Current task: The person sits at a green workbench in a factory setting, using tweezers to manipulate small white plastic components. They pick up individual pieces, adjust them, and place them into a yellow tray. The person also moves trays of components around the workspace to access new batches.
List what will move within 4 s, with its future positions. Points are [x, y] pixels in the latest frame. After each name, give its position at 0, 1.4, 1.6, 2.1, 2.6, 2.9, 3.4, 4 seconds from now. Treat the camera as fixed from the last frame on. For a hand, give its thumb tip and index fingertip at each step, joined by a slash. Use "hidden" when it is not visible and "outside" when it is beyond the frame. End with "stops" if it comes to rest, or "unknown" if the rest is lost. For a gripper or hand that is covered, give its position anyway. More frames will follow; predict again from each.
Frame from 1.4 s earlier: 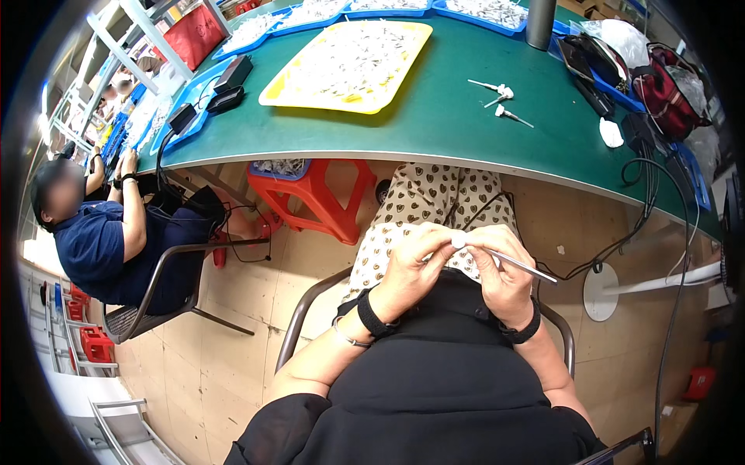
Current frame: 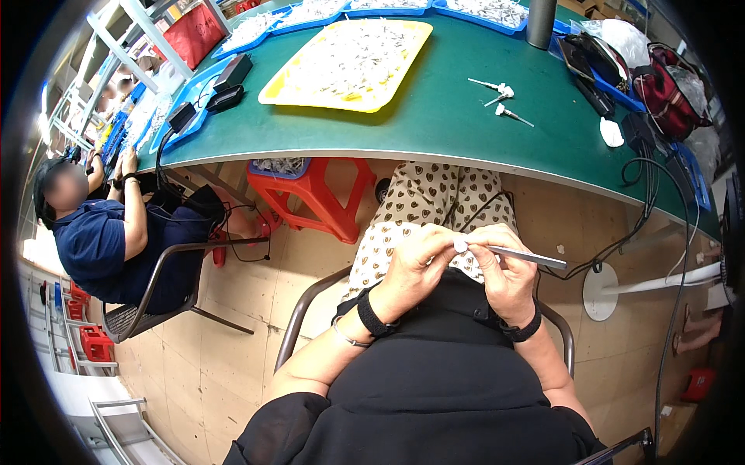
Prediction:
metal tweezers: [519, 256] [524, 234] [523, 231] [537, 228] [540, 230] [540, 230] [536, 237] [518, 253]
small white plastic component: [506, 113] [506, 113] [506, 113] [506, 113] [513, 113] [511, 103] [457, 225] [459, 237]
left hand: [456, 250]/[462, 238] [446, 243]/[458, 229] [446, 243]/[457, 229] [351, 39]/[317, 27] [489, 118]/[506, 109] [496, 118]/[500, 102] [462, 239]/[462, 223] [463, 246]/[465, 233]
right hand: [472, 245]/[473, 241] [491, 232]/[488, 221] [491, 230]/[488, 218] [504, 220]/[502, 210] [504, 221]/[503, 214] [506, 221]/[502, 213] [503, 233]/[498, 222] [473, 242]/[475, 232]

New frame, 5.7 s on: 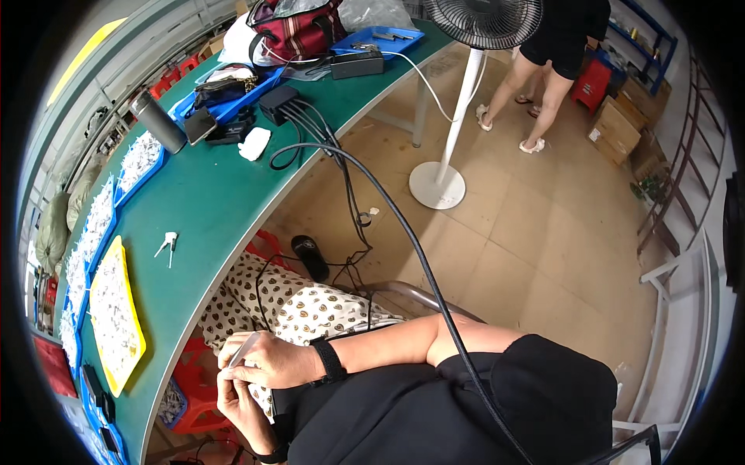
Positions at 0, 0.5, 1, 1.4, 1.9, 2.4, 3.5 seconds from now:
metal tweezers: [243, 350] [244, 349] [244, 350] [246, 346] [252, 348] [266, 329] [265, 324]
left hand: [236, 370]/[239, 362] [236, 370]/[240, 362] [235, 369]/[233, 357] [240, 369]/[238, 360] [243, 372]/[244, 366] [251, 362]/[247, 358] [255, 363]/[248, 357]
right hand: [234, 373]/[230, 367] [233, 371]/[232, 364] [232, 371]/[231, 365] [237, 370]/[233, 362] [238, 369]/[233, 364] [248, 355]/[244, 352] [247, 350]/[245, 348]

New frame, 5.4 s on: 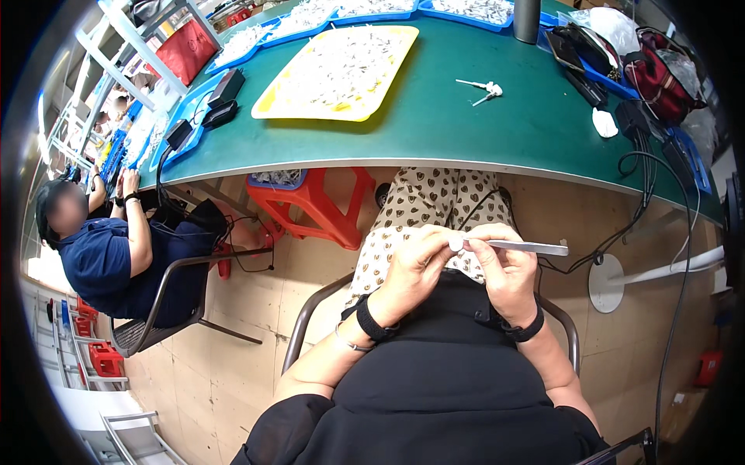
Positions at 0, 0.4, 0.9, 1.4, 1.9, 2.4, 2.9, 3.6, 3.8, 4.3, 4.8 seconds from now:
metal tweezers: [518, 245] [518, 242] [517, 241] [508, 249] [515, 248] [515, 247] [514, 249] [512, 254] [506, 257] [514, 244] [514, 239]
left hand: [455, 247]/[460, 239] [456, 247]/[459, 242] [456, 249]/[460, 242] [455, 251]/[462, 240] [455, 248]/[462, 238] [457, 250]/[461, 241] [455, 253]/[462, 240] [455, 254]/[463, 241] [453, 254]/[461, 242] [454, 247]/[462, 237] [445, 245]/[458, 224]

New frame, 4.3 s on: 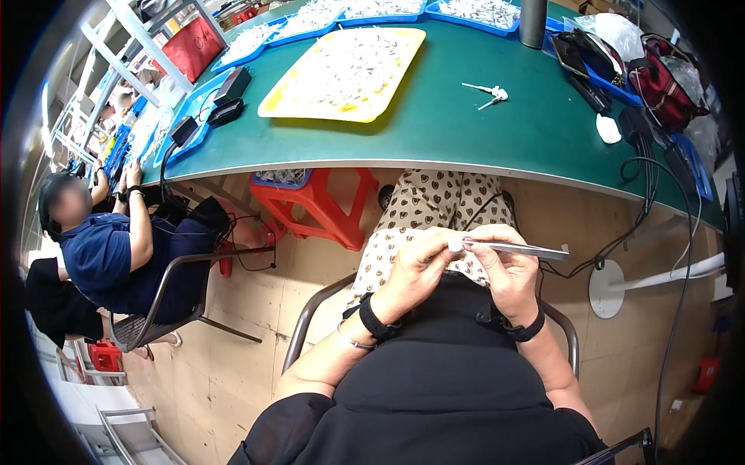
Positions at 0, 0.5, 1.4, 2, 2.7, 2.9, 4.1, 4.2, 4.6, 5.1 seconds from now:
left hand: [457, 250]/[465, 240] [448, 247]/[462, 227] [452, 247]/[461, 233] [458, 251]/[465, 243] [457, 251]/[463, 241] [457, 253]/[464, 242] [452, 246]/[464, 233] [447, 245]/[462, 229] stops
right hand: [474, 247]/[472, 237] [478, 243]/[478, 233] [469, 247]/[469, 240] [470, 249]/[470, 244] [470, 246]/[469, 241] [470, 246]/[469, 241] [481, 239]/[483, 226] [483, 237]/[485, 225] [483, 238]/[483, 224] [478, 242]/[478, 231]

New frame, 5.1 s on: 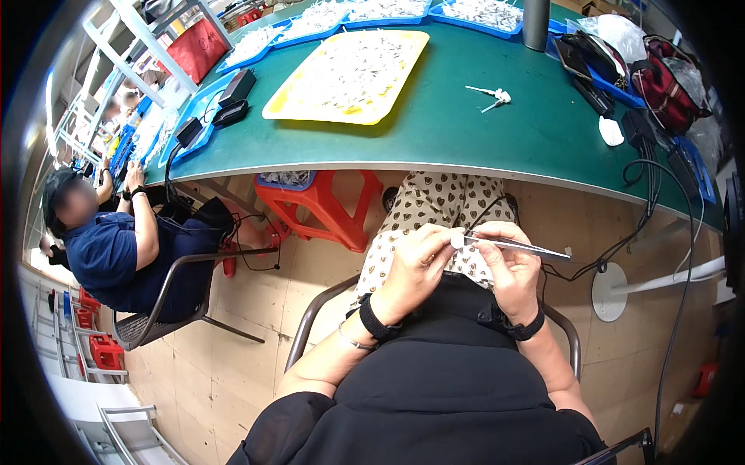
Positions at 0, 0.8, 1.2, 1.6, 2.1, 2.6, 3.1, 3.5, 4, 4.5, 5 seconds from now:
metal tweezers: [519, 246] [528, 240] [529, 238] [551, 221] [548, 216] [543, 213] [532, 214] [530, 214] [533, 216] [524, 229] [519, 253]
small white plastic component: [458, 241] [433, 179] hidden hidden hidden hidden hidden hidden hidden hidden hidden
small white plastic component: [497, 103] [497, 103] [497, 103] [479, 94] [459, 84] [424, 222] [448, 237] [455, 248] [455, 247] [439, 246] [454, 251]
left hand: [452, 247]/[462, 227] [436, 193]/[433, 166] [396, 53]/[372, 27] [502, 102]/[500, 95] [472, 93]/[471, 96] [459, 200]/[453, 212] [469, 218]/[466, 220] [476, 228]/[469, 232] [473, 229]/[469, 229] [459, 234]/[464, 227] [460, 254]/[462, 243]
right hand: [480, 244]/[481, 233] [494, 235]/[495, 223] [497, 233]/[499, 221] [529, 215]/[524, 204] [525, 208]/[517, 198] [516, 205]/[509, 195] [509, 209]/[502, 199] [505, 210]/[499, 201] [505, 212]/[498, 202] [497, 228]/[492, 214] [475, 251]/[475, 242]

